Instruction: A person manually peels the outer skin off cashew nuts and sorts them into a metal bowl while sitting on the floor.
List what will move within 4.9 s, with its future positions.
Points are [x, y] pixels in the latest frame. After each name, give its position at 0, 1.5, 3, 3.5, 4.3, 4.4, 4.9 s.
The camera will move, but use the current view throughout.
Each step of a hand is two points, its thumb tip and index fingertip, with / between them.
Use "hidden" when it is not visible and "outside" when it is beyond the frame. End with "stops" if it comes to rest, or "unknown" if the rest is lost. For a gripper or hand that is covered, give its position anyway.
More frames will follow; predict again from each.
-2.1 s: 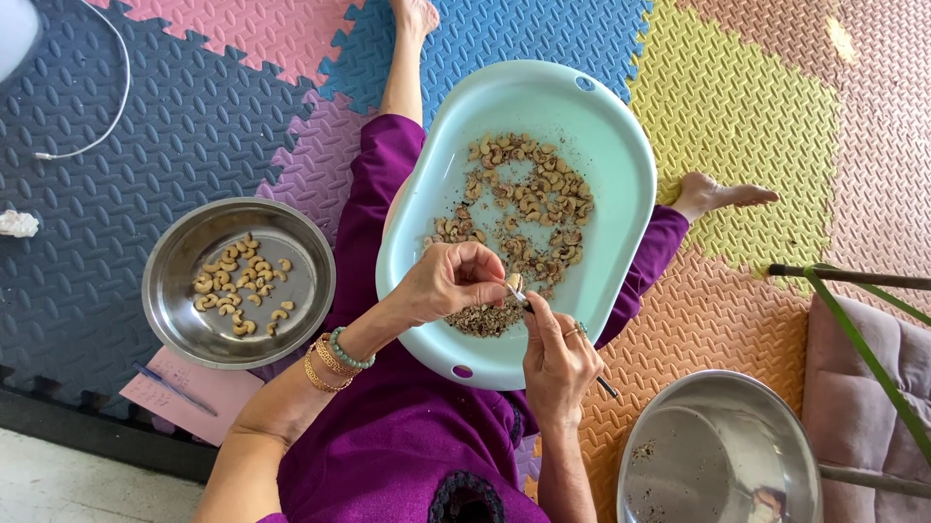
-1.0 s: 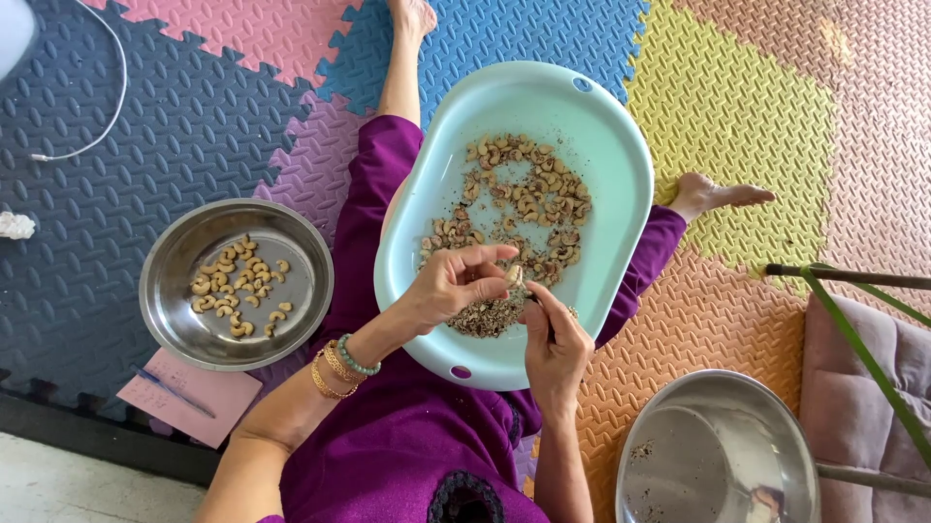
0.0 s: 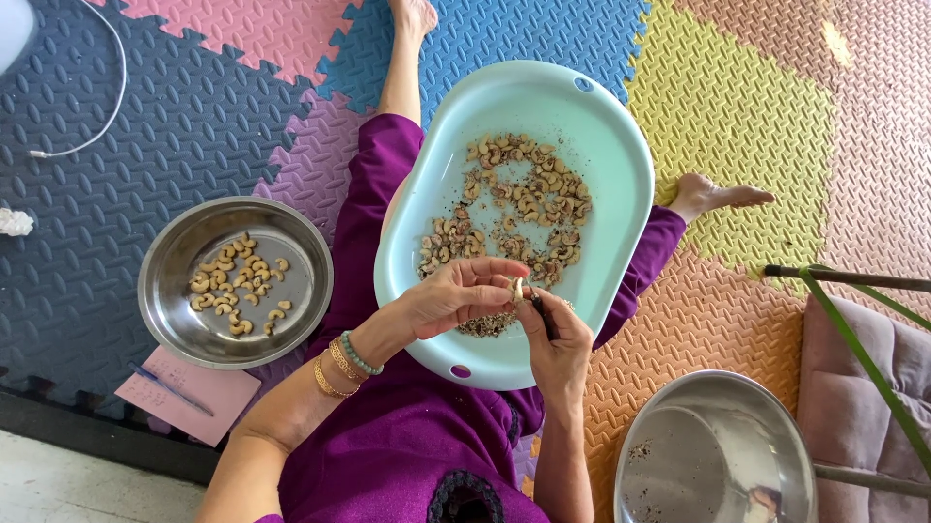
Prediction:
small peeling knife: [543, 311] [541, 319] [557, 316] [544, 332] [541, 308] [537, 314] [543, 331]
left hand: [503, 293]/[518, 270] [505, 296]/[513, 283] [511, 304]/[515, 286] [511, 299]/[509, 280] stops
right hand: [519, 305]/[520, 291] [507, 319]/[523, 298] [535, 306]/[535, 289] [532, 317]/[532, 298] [538, 307]/[535, 289] [534, 315]/[531, 295] [528, 314]/[526, 297]

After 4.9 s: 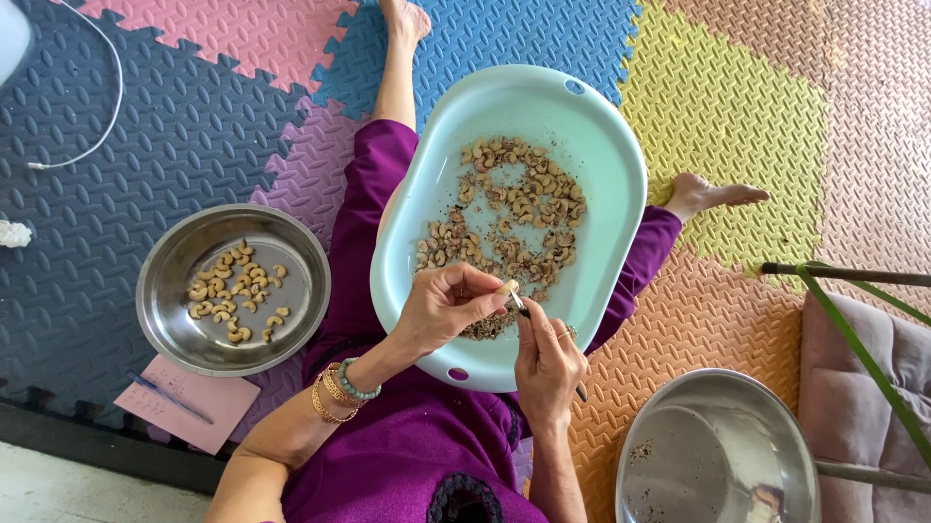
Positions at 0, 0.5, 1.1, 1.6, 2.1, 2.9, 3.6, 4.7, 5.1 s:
small peeling knife: [540, 333] [532, 317] [535, 318] [531, 319] [531, 298] [531, 322] [521, 325] [531, 324] [531, 324]
cashew nut: [509, 288] [510, 291] [517, 312] [509, 290] [522, 322] [512, 301] [507, 301] [515, 290] [515, 290]
left hand: [502, 304]/[500, 287] [497, 307]/[500, 292] [505, 330]/[508, 314] [498, 304]/[499, 285] [507, 334]/[513, 317] [501, 312]/[513, 289] [499, 315]/[511, 292] [505, 305]/[512, 285] [507, 307]/[514, 284]
right hand: [524, 316]/[522, 298] [525, 325]/[529, 304] [525, 310]/[528, 288] [528, 322]/[524, 305] [533, 304]/[526, 288] [521, 327]/[525, 307] [517, 337]/[519, 316] [519, 327]/[529, 308] [522, 325]/[530, 307]

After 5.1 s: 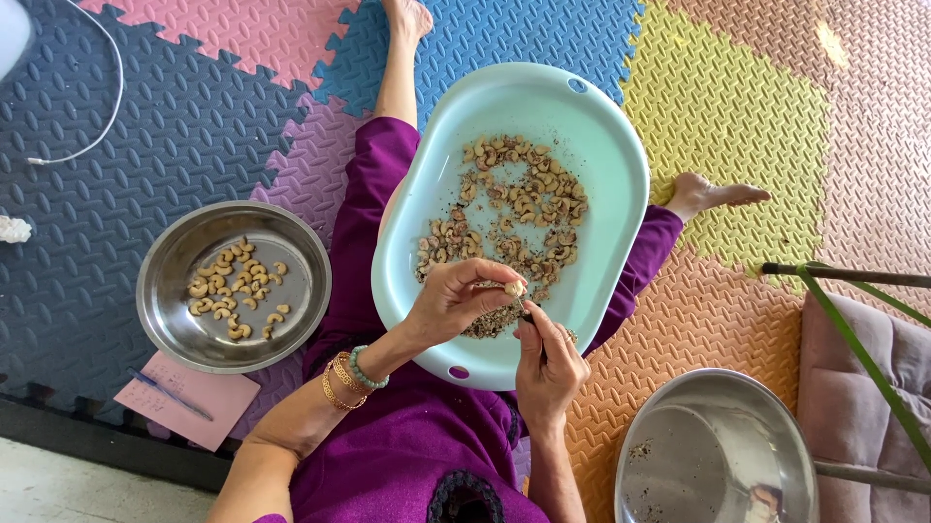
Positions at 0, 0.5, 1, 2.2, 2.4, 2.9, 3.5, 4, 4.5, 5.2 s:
small peeling knife: [531, 321] [527, 315] [526, 310] [528, 316] [526, 313] [527, 300] [521, 302] [522, 303] [529, 312] [541, 306]
cashew nut: [515, 288] [513, 285] [511, 281] [511, 277] [508, 276] [505, 269] [510, 272] [514, 277] [511, 273] [509, 270]
left hand: [507, 304]/[514, 281] [510, 298]/[512, 278] [507, 287]/[516, 266] [510, 287]/[513, 264] [510, 289]/[511, 265] [501, 274]/[506, 255] [501, 272]/[512, 255] [505, 277]/[515, 260] [503, 273]/[514, 254] [505, 283]/[511, 257]

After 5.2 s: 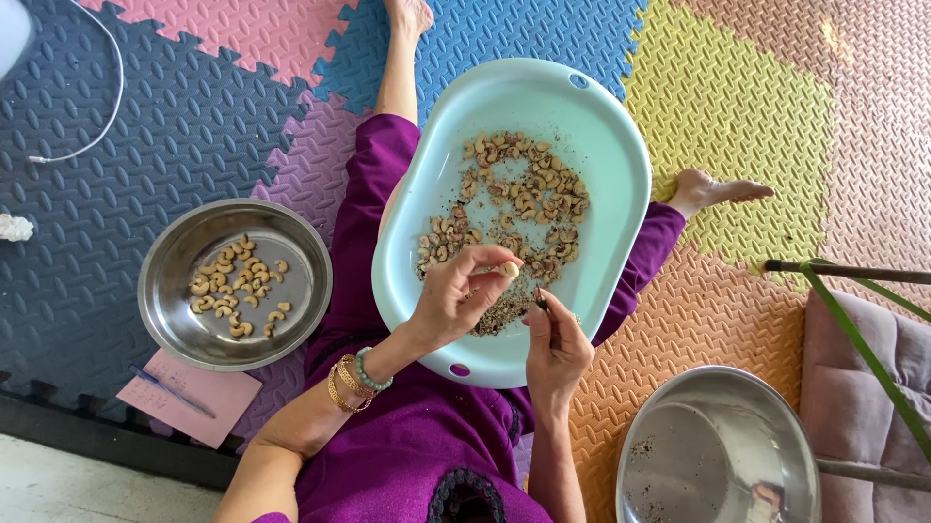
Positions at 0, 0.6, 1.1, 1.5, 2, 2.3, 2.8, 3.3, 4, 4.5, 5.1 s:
small peeling knife: [541, 305] [529, 303] [527, 305] [525, 304] [524, 305] [527, 302] [526, 309] [524, 303] [535, 297] [591, 301] [578, 305]
cashew nut: [509, 269] [517, 281] [516, 283] [515, 284] [513, 283] [516, 283] [515, 280] [510, 279] [507, 282] [363, 296] hidden
left hand: [505, 282]/[512, 256] [511, 295]/[510, 262] [510, 297]/[505, 271] [507, 295]/[503, 276] [507, 292]/[499, 280] [512, 291]/[503, 281] [511, 287]/[500, 280] [502, 284]/[495, 280] [490, 282]/[510, 271] [356, 291]/[371, 288] [469, 198]/[473, 191]
right hand: [537, 310]/[540, 294] [527, 313]/[520, 300] [527, 316]/[518, 301] [528, 317]/[517, 303] [528, 316]/[520, 298] [529, 316]/[521, 296] [525, 315]/[526, 293] [523, 308]/[522, 288] [519, 301]/[525, 280] [583, 307]/[579, 293] [576, 315]/[569, 302]

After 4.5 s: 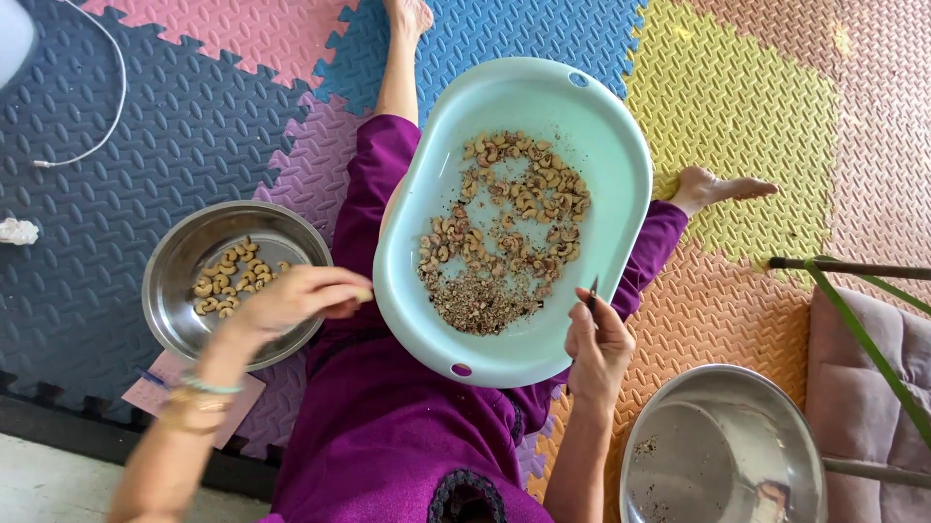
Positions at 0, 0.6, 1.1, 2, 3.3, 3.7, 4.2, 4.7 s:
small peeling knife: [591, 302] [578, 306] [553, 290] [559, 313] [536, 325] [536, 325] [533, 319] [543, 329]
cashew nut: hidden hidden [514, 245] [533, 302] [521, 295] [521, 296] [519, 292] [518, 282]
left hand: [355, 291]/[370, 287] [470, 198]/[474, 191] [508, 243]/[517, 236] [523, 312]/[530, 288] [513, 317]/[533, 287] [514, 318]/[532, 289] [513, 308]/[524, 278] [518, 300]/[525, 273]
right hand: [583, 308]/[579, 293] [576, 316]/[569, 303] [545, 298]/[541, 283] [535, 311]/[547, 300] [529, 332]/[531, 309] [528, 331]/[531, 309] [532, 323]/[526, 307] [532, 313]/[532, 297]

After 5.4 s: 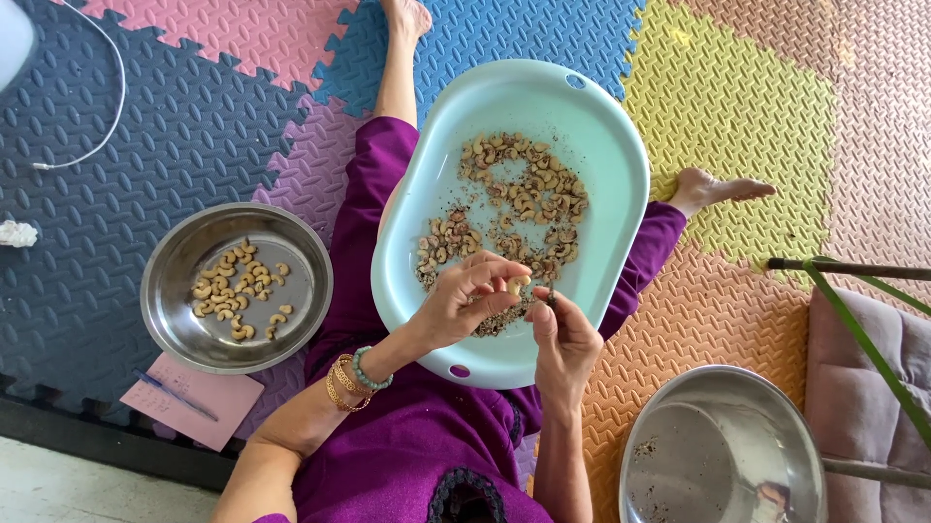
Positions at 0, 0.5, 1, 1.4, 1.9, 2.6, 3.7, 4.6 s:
small peeling knife: [551, 301] [548, 321] [554, 328] [554, 329] [548, 322] [534, 305] [534, 303] [545, 318]
left hand: [519, 299]/[527, 269] [515, 299]/[523, 272] [511, 302]/[521, 279] [510, 301]/[520, 280] [513, 299]/[518, 271] [502, 288]/[514, 275] [497, 280]/[517, 270] [503, 295]/[508, 289]

